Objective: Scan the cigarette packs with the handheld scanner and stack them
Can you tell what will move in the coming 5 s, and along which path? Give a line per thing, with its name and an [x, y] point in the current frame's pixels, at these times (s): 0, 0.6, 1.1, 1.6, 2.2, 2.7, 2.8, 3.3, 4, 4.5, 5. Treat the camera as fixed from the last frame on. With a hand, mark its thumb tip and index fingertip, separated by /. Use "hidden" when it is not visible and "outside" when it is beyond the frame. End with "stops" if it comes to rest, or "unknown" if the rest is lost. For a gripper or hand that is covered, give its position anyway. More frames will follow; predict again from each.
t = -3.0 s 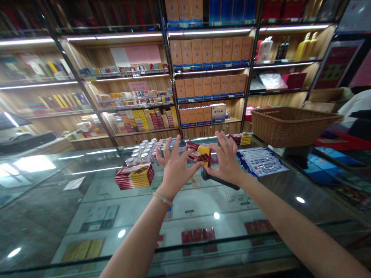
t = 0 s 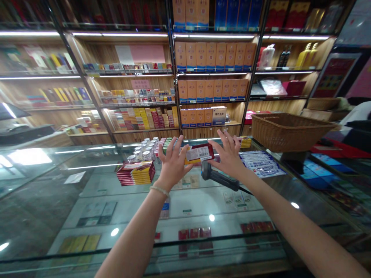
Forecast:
red and yellow flat pack: [199, 154] [192, 153] [190, 152] [189, 152] [189, 152] [189, 152] [189, 153] [189, 152] [189, 152] [189, 151] [192, 151]
left hand: [192, 163]/[190, 148] [186, 161]/[183, 148] [184, 161]/[181, 148] [185, 161]/[179, 148] [184, 161]/[179, 148] [185, 162]/[180, 148] [185, 162]/[180, 148] [185, 161]/[180, 149] [184, 162]/[180, 149] [185, 161]/[179, 148] [187, 161]/[181, 148]
right hand: [207, 159]/[209, 142] [205, 182]/[213, 162] [214, 179]/[213, 170] [211, 182]/[209, 172] [210, 184]/[210, 168] [213, 187]/[211, 173] [213, 187]/[211, 173] [213, 181]/[213, 165] [214, 178]/[215, 169] [214, 180]/[215, 169] [208, 159]/[208, 138]

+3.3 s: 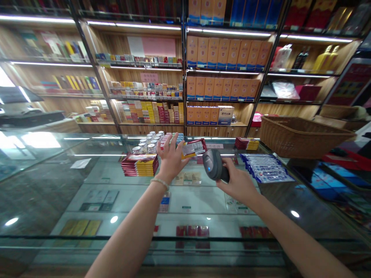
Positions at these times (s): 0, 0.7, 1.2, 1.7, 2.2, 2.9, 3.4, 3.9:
red and yellow flat pack: [194, 148] [194, 148] [194, 147] [197, 147] [202, 154] [208, 155] [212, 152] [209, 152]
gray handheld barcode scanner: [219, 170] [221, 170] [222, 172] [226, 179] stops
left hand: [189, 157]/[185, 143] [188, 157]/[185, 143] [189, 156]/[185, 143] [192, 157]/[187, 143] [195, 163]/[194, 146] [201, 166]/[200, 147] [206, 156]/[200, 153] [202, 153]/[200, 157]
right hand: [218, 179]/[218, 163] [217, 176]/[219, 168] [217, 178]/[219, 168] [213, 156]/[215, 135] [214, 163]/[213, 143] [209, 168]/[209, 144] [210, 160]/[212, 143] [208, 159]/[209, 144]

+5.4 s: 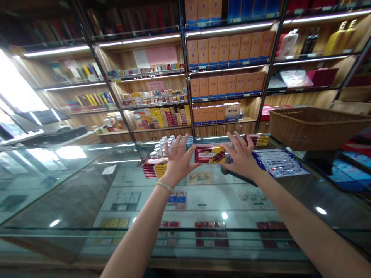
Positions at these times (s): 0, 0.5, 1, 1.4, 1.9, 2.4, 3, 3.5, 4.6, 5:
red and yellow flat pack: [210, 154] [173, 185] [159, 191] [157, 191] [157, 188] [158, 187] [153, 182] stops
left hand: [197, 165]/[197, 148] [161, 197]/[159, 178] [147, 200]/[149, 185] [146, 199]/[148, 186] [141, 193]/[143, 190] [140, 192]/[142, 190] [152, 185]/[149, 167] [186, 167]/[182, 151] [210, 154]/[207, 144] [211, 155]/[209, 144]
right hand: [219, 162]/[219, 147] [181, 195]/[184, 176] [165, 198]/[169, 181] [164, 197]/[166, 183] [168, 192]/[166, 185] [167, 192]/[166, 184] [176, 183]/[174, 166] [204, 164]/[202, 153] [236, 152]/[234, 144] [236, 152]/[235, 144]

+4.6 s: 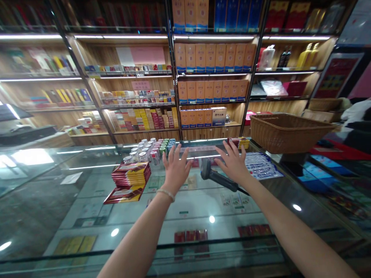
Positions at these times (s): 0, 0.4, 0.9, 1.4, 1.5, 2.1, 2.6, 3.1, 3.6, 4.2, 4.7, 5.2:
red and yellow flat pack: [240, 139] [240, 139] [240, 139] [240, 139] [240, 139] [240, 139] [240, 139] [237, 137] [237, 136] [238, 138] [237, 138] [238, 131]
left hand: [190, 160]/[188, 149] [191, 161]/[190, 150] [195, 157]/[192, 146] [205, 146]/[202, 138] [210, 144]/[207, 135] [231, 138]/[225, 130] [233, 139]/[227, 133] [236, 139]/[229, 139] [234, 139]/[229, 139] [237, 139]/[231, 137] [237, 139]/[228, 139] [235, 134]/[228, 132]
right hand: [217, 158]/[216, 149] [217, 158]/[216, 150] [218, 153]/[218, 145] [235, 144]/[237, 135] [242, 142]/[244, 133] [252, 140]/[253, 133] [247, 142]/[247, 135] [242, 140]/[244, 133] [243, 139]/[244, 135] [242, 141]/[244, 136] [243, 140]/[244, 135] [244, 135]/[246, 134]

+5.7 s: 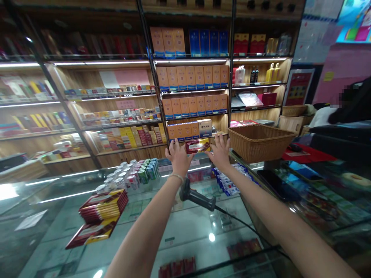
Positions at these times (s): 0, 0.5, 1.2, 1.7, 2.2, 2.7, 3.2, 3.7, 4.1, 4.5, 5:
gray handheld barcode scanner: [196, 197] [196, 197] [196, 197] [196, 197] [196, 197] [196, 197] [196, 197] [196, 197] [195, 194] [196, 192] [194, 184]
red and yellow flat pack: [198, 146] [175, 163] [176, 174] [171, 178] [171, 178] [176, 179] [177, 178] [176, 175] [173, 176] [171, 175] [165, 173]
left hand: [192, 153]/[185, 146] [168, 173]/[160, 165] [170, 184]/[161, 166] [170, 186]/[165, 172] [179, 188]/[171, 171] [180, 192]/[171, 169] [172, 188]/[166, 170] [170, 185]/[163, 170] [168, 186]/[162, 171] [167, 186]/[161, 171] [163, 183]/[154, 170]
right hand: [206, 150]/[208, 146] [185, 166]/[187, 164] [185, 172]/[186, 175] [177, 178]/[178, 180] [180, 189]/[180, 168] [183, 186]/[183, 170] [187, 181]/[186, 168] [186, 180]/[189, 158] [186, 207]/[195, 179] [194, 202]/[196, 192] [189, 195]/[190, 190]

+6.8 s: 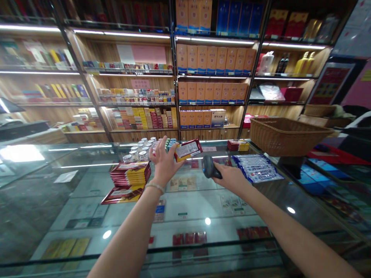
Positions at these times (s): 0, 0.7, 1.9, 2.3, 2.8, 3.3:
gray handheld barcode scanner: [216, 171] [214, 174] [220, 179] stops
red and yellow flat pack: [188, 150] [190, 150] [201, 158] [201, 159] [207, 156] [202, 157]
left hand: [184, 160]/[178, 146] [187, 160]/[180, 146] [195, 167]/[191, 150] [196, 170]/[195, 152] [190, 154]/[189, 149] [200, 160]/[198, 162]
right hand: [214, 177]/[212, 164] [209, 180]/[212, 166] [211, 167]/[208, 149] [203, 171]/[201, 150] [204, 162]/[207, 146] [200, 163]/[201, 150]

